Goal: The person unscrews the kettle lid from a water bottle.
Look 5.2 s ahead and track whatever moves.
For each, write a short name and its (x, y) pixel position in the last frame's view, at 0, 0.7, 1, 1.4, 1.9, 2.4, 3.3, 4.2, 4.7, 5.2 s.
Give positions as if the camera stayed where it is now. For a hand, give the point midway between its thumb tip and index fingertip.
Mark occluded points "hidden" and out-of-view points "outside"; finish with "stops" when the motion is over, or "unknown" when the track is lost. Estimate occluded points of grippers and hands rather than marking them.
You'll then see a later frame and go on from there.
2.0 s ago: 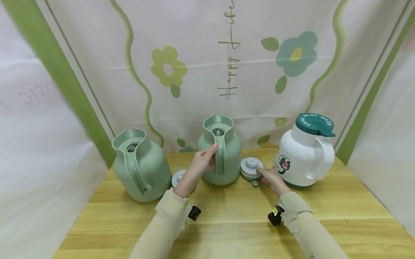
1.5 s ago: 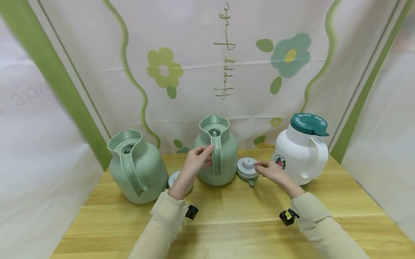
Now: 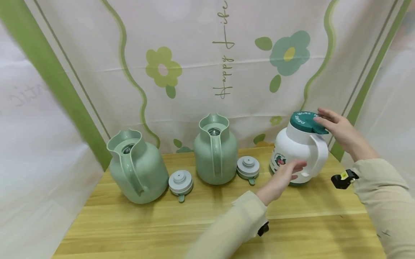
dark teal kettle lid: (309, 122) (308, 121) (307, 121) (306, 122) (304, 122) (302, 122) (298, 122) stops
left hand: (306, 162) (312, 156) (312, 155) (309, 156) (305, 156) (307, 158) (299, 156) stops
right hand: (320, 111) (314, 116) (314, 115) (312, 116) (309, 120) (307, 121) (301, 117) stops

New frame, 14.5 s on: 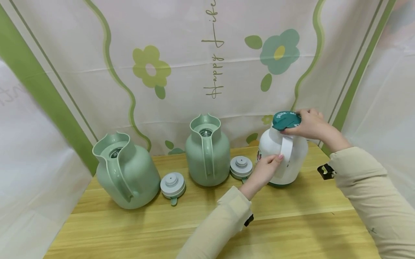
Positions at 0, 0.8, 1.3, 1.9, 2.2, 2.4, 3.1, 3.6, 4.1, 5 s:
right hand: (292, 122) (298, 113) (290, 119) (292, 116) (291, 120) (290, 121) (288, 120) stops

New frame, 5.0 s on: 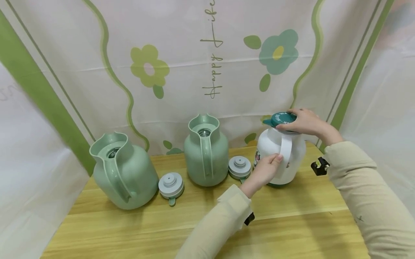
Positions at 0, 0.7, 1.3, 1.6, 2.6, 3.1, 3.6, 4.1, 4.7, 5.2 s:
right hand: (286, 118) (290, 117) (288, 117) (287, 118) (288, 120) (285, 122) (283, 120) (287, 123) (295, 119) (284, 119)

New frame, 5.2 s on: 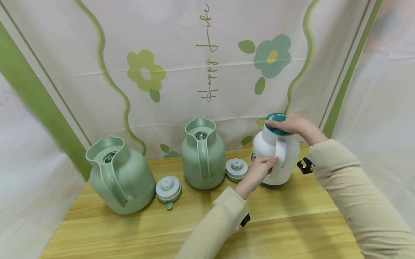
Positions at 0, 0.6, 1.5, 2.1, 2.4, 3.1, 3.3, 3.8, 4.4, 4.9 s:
dark teal kettle lid: (278, 122) (275, 121) (287, 113) (303, 114) (311, 117) (318, 136) (316, 143) (309, 156) (309, 168) (307, 171)
right hand: (278, 120) (277, 121) (285, 109) (303, 107) (310, 110) (322, 131) (321, 137) (316, 150) (315, 163) (313, 164)

